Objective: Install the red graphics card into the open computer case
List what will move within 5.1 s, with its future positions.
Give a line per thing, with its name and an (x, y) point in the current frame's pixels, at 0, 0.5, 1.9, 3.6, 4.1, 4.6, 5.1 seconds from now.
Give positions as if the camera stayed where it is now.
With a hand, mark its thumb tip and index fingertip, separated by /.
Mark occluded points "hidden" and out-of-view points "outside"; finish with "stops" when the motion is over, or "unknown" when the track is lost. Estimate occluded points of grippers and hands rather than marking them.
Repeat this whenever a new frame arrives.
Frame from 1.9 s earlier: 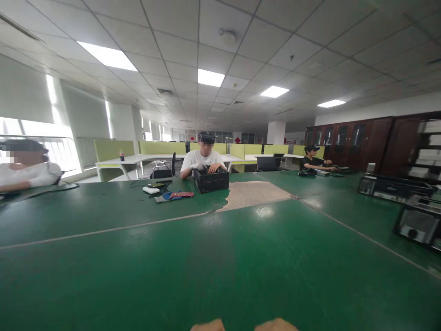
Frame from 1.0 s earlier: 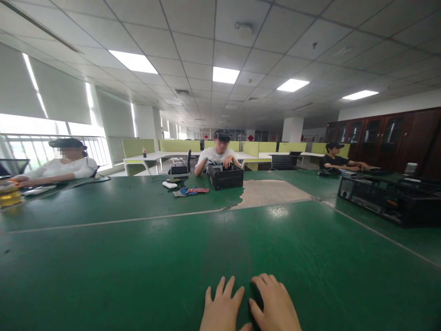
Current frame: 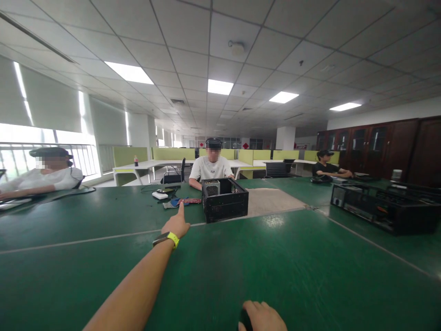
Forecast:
left hand: (188, 224)/(181, 204) (195, 253)/(189, 231) (159, 240)/(156, 242) (187, 271)/(185, 268) (229, 330)/outside (116, 267)/(117, 266) (189, 265)/(192, 260)

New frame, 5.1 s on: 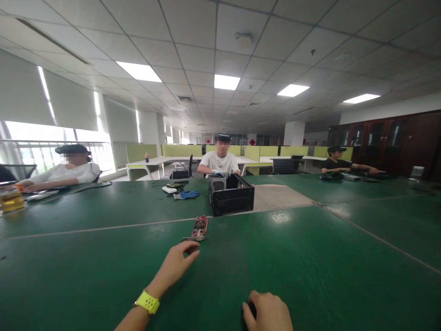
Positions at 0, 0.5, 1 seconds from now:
left hand: (198, 252)/(200, 248) (189, 242)/(191, 244) (198, 254)/(202, 254)

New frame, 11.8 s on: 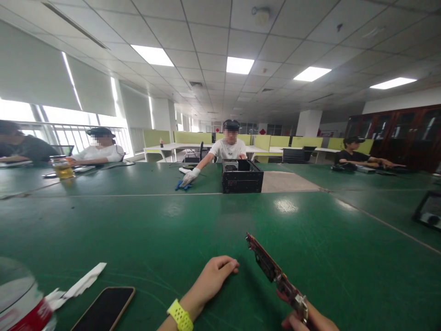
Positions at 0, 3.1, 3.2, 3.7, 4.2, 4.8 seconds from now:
red graphics card: hidden hidden hidden hidden (312, 269) (328, 260)

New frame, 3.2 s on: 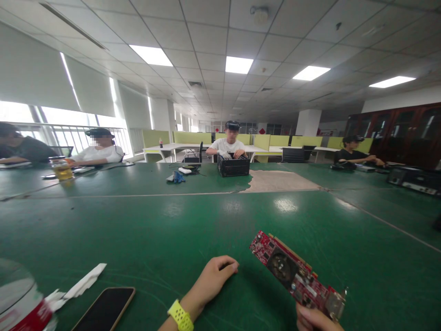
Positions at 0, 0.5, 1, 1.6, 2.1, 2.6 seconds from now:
red graphics card: hidden hidden (311, 267) (328, 259) (335, 258) (333, 260)
left hand: (238, 264)/(240, 270) (238, 264)/(240, 270) (239, 264)/(240, 271) (235, 258)/(237, 265) (228, 251)/(232, 260) (229, 251)/(232, 260)

